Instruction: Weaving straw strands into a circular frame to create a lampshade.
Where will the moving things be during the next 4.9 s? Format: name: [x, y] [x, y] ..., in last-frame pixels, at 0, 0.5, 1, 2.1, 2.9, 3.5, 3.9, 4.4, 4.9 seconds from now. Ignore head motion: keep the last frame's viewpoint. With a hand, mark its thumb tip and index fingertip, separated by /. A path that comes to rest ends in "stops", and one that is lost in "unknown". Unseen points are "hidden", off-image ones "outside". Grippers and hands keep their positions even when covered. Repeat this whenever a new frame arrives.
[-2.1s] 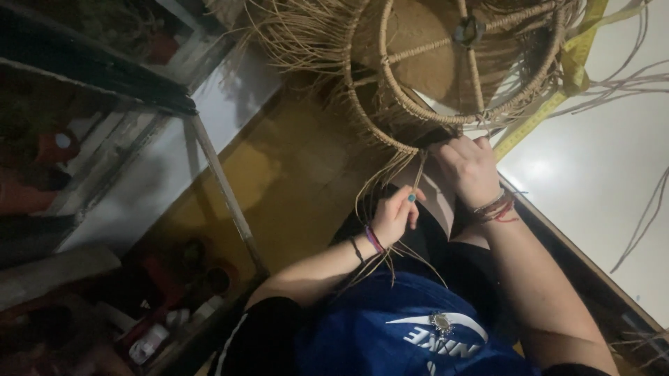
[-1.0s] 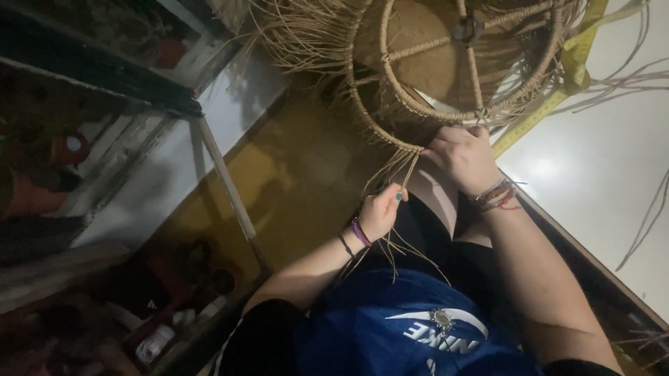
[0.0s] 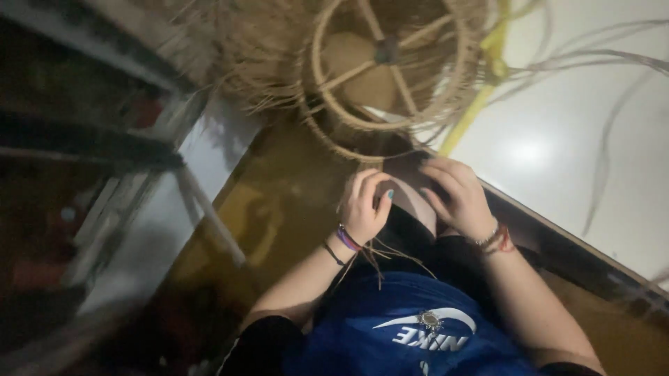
knotted straw strand: [370, 193] [378, 182] [378, 182] [378, 182] [378, 182] hidden hidden hidden hidden
long straw strand: [603, 146] [603, 146] outside [532, 218] [502, 243] [533, 209] [509, 182] [509, 185] [525, 251]
left hand: [391, 191]/[390, 176] [583, 211]/[598, 204] [616, 201]/[629, 197] [488, 157]/[498, 152] [493, 154]/[515, 144] [461, 71]/[481, 60] [445, 47]/[452, 35] [460, 56]/[467, 46] [519, 256]/[527, 210]
right hand: [423, 190]/[423, 168] [622, 233]/[622, 223] [644, 188]/[615, 173] [528, 218]/[516, 223] [497, 240]/[498, 259] [544, 229]/[532, 216] [536, 254]/[513, 241] [522, 242]/[512, 255] [519, 261]/[513, 257]

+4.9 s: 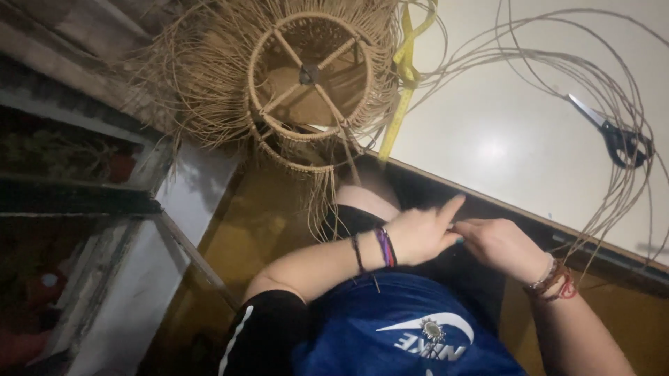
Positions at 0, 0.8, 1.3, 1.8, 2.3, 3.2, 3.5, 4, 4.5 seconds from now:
long straw strand: [456, 228] [356, 214] [386, 218] [375, 222] [373, 226] [364, 223] [361, 225] [349, 214] [356, 215]
left hand: [457, 235]/[456, 193] [350, 188]/[365, 191] [351, 179]/[337, 158] [363, 182]/[364, 184] [360, 178]/[361, 175] [350, 177]/[352, 179] [351, 190]/[345, 177] [348, 214]/[358, 211] [353, 211]/[364, 209]
right hand: [464, 241]/[460, 239] [368, 217]/[368, 215] [370, 192]/[380, 206] [360, 186]/[360, 192] [367, 183]/[365, 177] [387, 207]/[368, 194] [344, 160]/[349, 161] [344, 158]/[348, 160] [329, 180]/[336, 166]

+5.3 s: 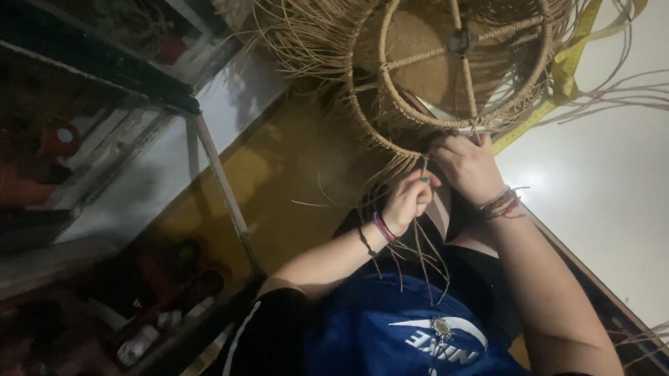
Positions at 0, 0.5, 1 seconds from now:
left hand: [425, 179]/[438, 184] [415, 175]/[428, 183] [411, 174]/[425, 192]

